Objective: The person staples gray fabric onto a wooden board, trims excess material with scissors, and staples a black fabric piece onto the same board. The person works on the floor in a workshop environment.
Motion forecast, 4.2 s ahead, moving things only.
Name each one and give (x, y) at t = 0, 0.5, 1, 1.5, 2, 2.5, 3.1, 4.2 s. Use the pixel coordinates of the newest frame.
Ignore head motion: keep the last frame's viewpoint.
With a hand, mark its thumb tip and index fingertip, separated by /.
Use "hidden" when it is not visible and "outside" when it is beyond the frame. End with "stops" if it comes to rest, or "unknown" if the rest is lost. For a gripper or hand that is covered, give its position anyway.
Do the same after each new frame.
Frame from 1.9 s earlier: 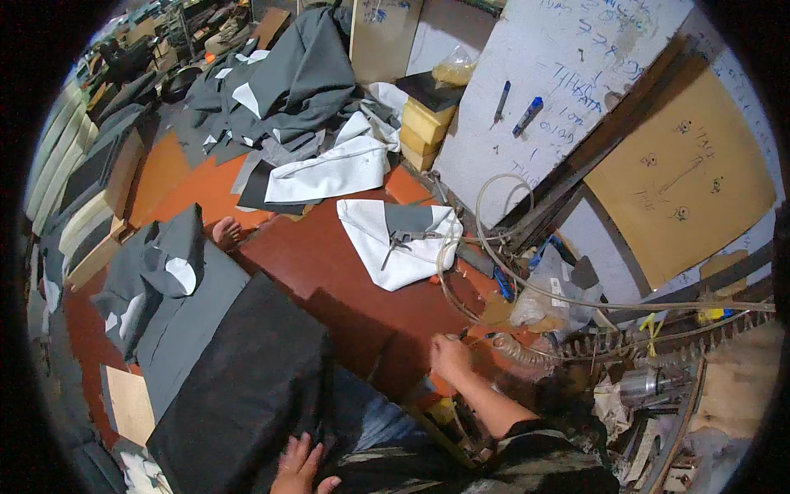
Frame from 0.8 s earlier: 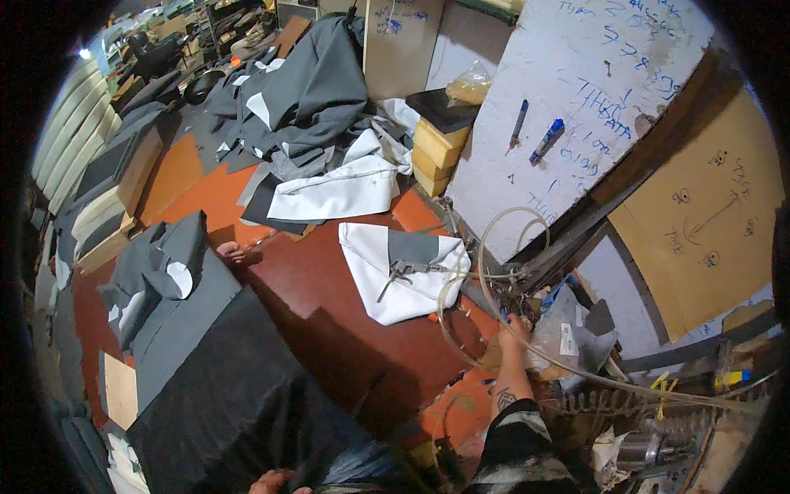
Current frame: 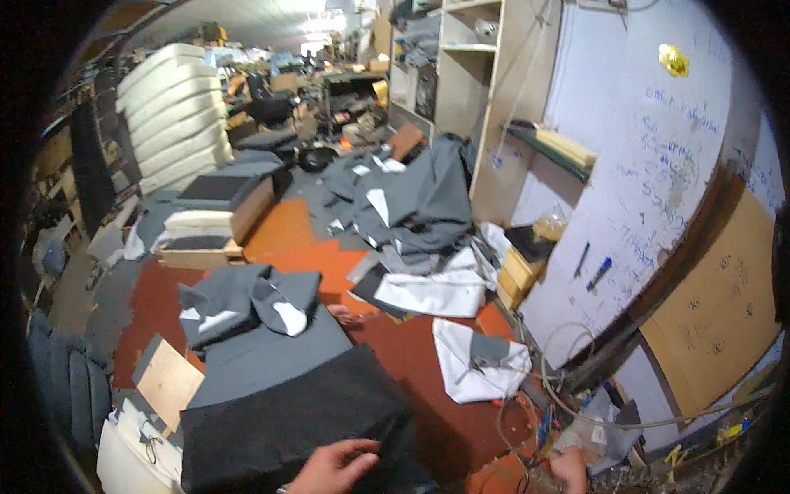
metal scissors: (543, 462) (524, 414) (441, 439) (301, 452) (454, 419) (450, 403) (438, 408) (411, 422)
black fabric piece: (290, 420) (265, 446) (253, 464) (253, 464) (291, 439) (296, 439) (298, 436) (280, 446)
left hand: (371, 458)/(373, 449) (364, 472)/(370, 451) (304, 416)/(330, 405) (327, 451)/(355, 453) outside (213, 483)/(198, 481) outside/(241, 465) outside/(451, 475)
right hand: (550, 452)/(556, 461) (543, 407)/(527, 422) (471, 488)/(456, 480) (356, 492)/(337, 449) (438, 453)/(445, 426) (430, 426)/(440, 408) (418, 429)/(426, 408) (434, 444)/(418, 420)

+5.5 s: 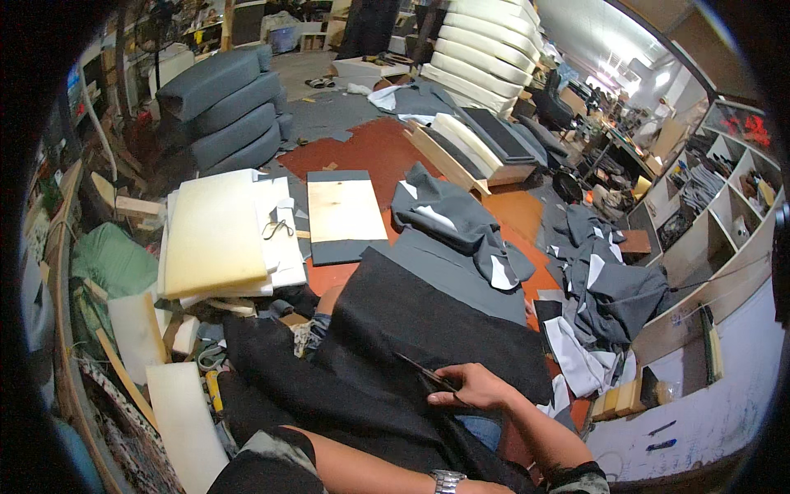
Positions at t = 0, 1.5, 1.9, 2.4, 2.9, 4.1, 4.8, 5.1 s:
metal scissors: (431, 375) hidden hidden hidden hidden (515, 440) (516, 447) (516, 447)
black fabric piece: (413, 340) (443, 346) (453, 343) (460, 343) (461, 336) (460, 330) (445, 330) (445, 329)
black fabric offcut: (272, 370) (209, 342) stops
left hand: outside (337, 320)/(329, 309) (299, 314)/(294, 308) (316, 293)/(309, 295) (315, 290)/(307, 300) (475, 413)/(479, 388) (474, 421)/(483, 395) (476, 422)/(484, 396)
right hand: (428, 401)/(436, 381) (521, 413)/(512, 418) (517, 414)/(511, 420) (526, 415)/(522, 417) (523, 415)/(520, 417) (469, 475)/(478, 465) (453, 471)/(462, 468) (456, 479)/(464, 476)

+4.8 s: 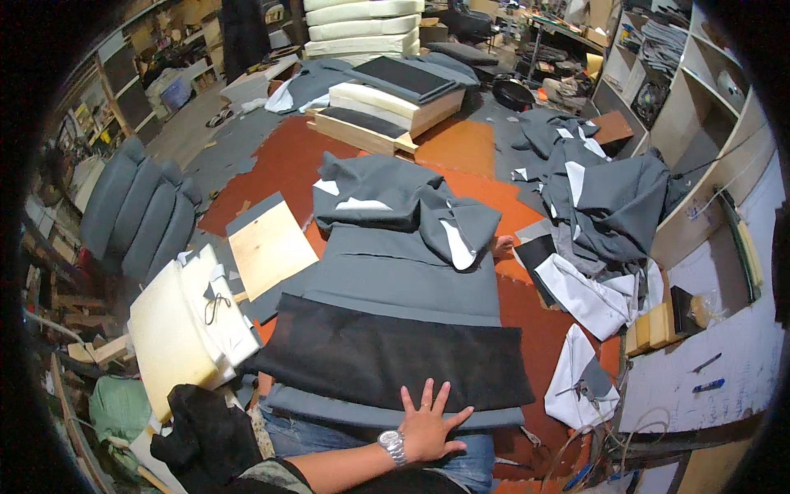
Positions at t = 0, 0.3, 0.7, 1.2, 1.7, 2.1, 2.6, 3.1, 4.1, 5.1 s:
black fabric piece: (395, 358) (396, 356) (394, 359) (385, 360) (357, 351) (365, 361) stops
black fabric offcut: (204, 438) (204, 438) (204, 438) (204, 438) (204, 438) (204, 438) (204, 438) (205, 477) (163, 467) (163, 467)
yellow and black pneumatic staple gun: hidden hidden (558, 454) (496, 399) (472, 392) (491, 361) (486, 374) (516, 377) stops
speckled foam piece: (259, 432) (259, 432) (259, 432) (259, 432) (259, 432) (259, 432) (259, 432) (244, 465) (176, 481) (176, 481)
wooden compartment box of staples: hidden hidden hidden hidden hidden hidden hidden (306, 410) (295, 408) (263, 401)
left hand: (464, 446)/(469, 409) (467, 447)/(471, 410) (467, 449)/(473, 412) (463, 455)/(470, 416) (319, 439)/(290, 388) (262, 399)/(248, 379) (280, 405)/(274, 410) (267, 453)/(267, 455) (299, 415)/(299, 410) (267, 411)/(266, 404)
right hand: (483, 469)/(494, 460) (488, 476)/(498, 467) (546, 467)/(551, 456) (494, 420)/(501, 411) (473, 413)/(483, 405) (485, 381)/(488, 376) (482, 387)/(485, 381) (510, 382)/(509, 378) (514, 379)/(512, 376) (519, 381)/(516, 384)

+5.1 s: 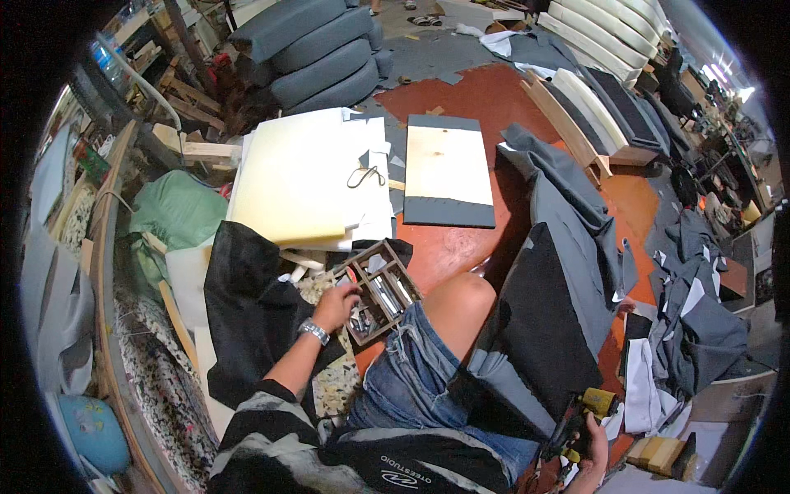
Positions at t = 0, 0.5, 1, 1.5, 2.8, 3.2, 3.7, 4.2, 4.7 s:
yellow and black pneumatic staple gun: (589, 412) (591, 408) (613, 418) (583, 386) (604, 395) (554, 425) (603, 436) hidden hidden
wooden compartment box of staples: (374, 291) (371, 289) (371, 289) (371, 289) (371, 289) (371, 289) (371, 289) (370, 286) (389, 279)
left hand: (355, 299)/(358, 293) (363, 291)/(355, 304) (347, 256)/(342, 255) (545, 419)/(540, 430) (595, 435)/(638, 343) (585, 387)/(586, 369) (432, 293)/(429, 288) (339, 315)/(322, 294) (350, 285)/(346, 266)
right hand: (590, 413)/(582, 414) (591, 409)/(583, 409) (612, 421)/(605, 416) (603, 408)/(584, 384) (627, 399)/(612, 383) (568, 427)/(543, 414) (571, 459)/(565, 440) (527, 467)/(523, 469) (524, 464)/(522, 466)

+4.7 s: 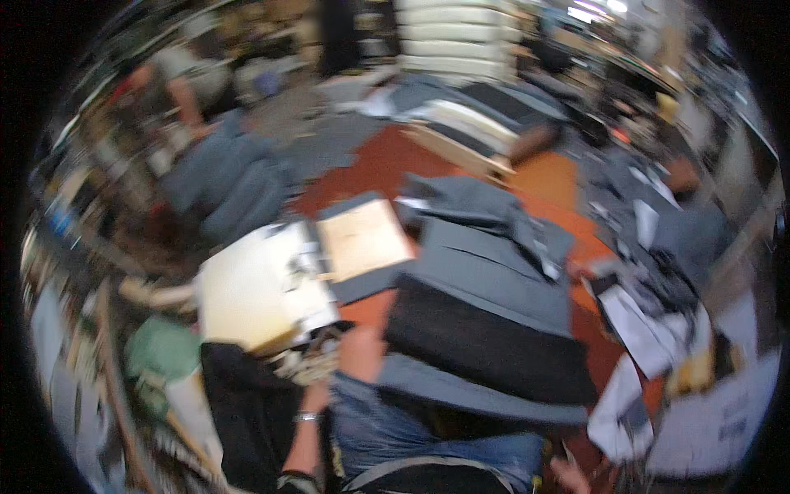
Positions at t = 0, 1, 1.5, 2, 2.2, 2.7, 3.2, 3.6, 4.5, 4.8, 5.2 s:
yellow and black pneumatic staple gun: hidden (566, 391) (566, 391) (566, 391) (566, 391) (566, 391) (566, 391) (566, 391) (566, 391) (566, 391) (548, 440)
wooden compartment box of staples: (332, 360) (328, 342) stops
left hand: (319, 375)/(311, 361) (379, 363)/(408, 349) (394, 364)/(414, 347) (432, 364)/(454, 347) (427, 364)/(448, 350) (457, 372)/(479, 353) (438, 371)/(459, 357) (407, 374)/(430, 362) (400, 391)/(424, 377) (504, 371)/(506, 340) (508, 431)/(517, 396)
right hand: (556, 461)/(557, 464) (568, 394)/(553, 377) (564, 394)/(552, 376) (551, 393)/(542, 377) (543, 394)/(533, 376) (539, 400)/(528, 374) (550, 397)/(537, 380) (548, 396)/(537, 379) (546, 414)/(531, 398) (544, 419)/(530, 400) (527, 465)/(539, 467)

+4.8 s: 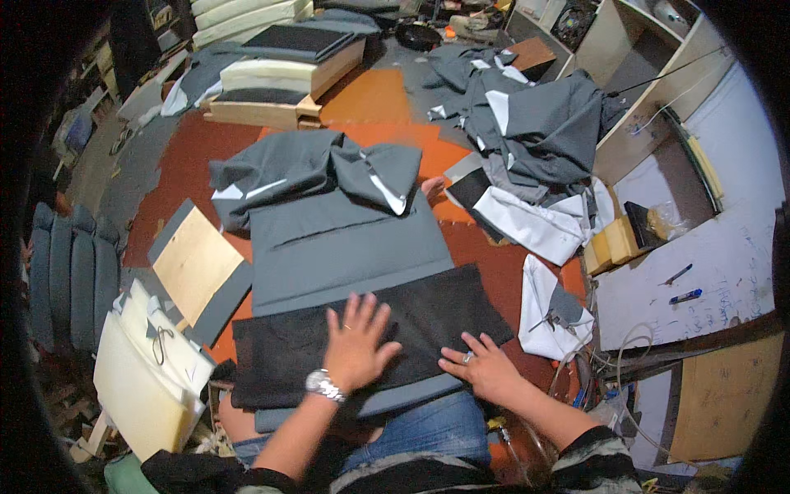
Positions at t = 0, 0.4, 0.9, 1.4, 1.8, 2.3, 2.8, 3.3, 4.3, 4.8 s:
black fabric piece: (368, 340) (365, 339) (363, 335) (362, 333) (363, 337) (354, 341) (353, 344) (339, 350) (360, 343) (353, 327)
yellow and black pneumatic staple gun: (492, 417) (485, 391) (486, 386) (494, 384) (499, 382) (485, 347) (448, 357) (410, 367) (559, 380) hidden
left hand: (396, 353)/(381, 316) (438, 408)/(427, 366) (442, 408)/(432, 365) (434, 412)/(431, 364) (436, 415)/(438, 368) (435, 418)/(439, 373) (424, 420)/(417, 372) (333, 450)/(288, 408) (347, 423)/(363, 429) (318, 390)/(325, 388)
right hand: (470, 376)/(443, 363) (480, 406)/(494, 399) (456, 407)/(464, 406) (362, 389)/(364, 371) (493, 400)/(496, 390) (493, 376)/(493, 354) (460, 380)/(466, 368) (424, 386)/(439, 371) (551, 393)/(546, 390) (480, 275)/(475, 281)

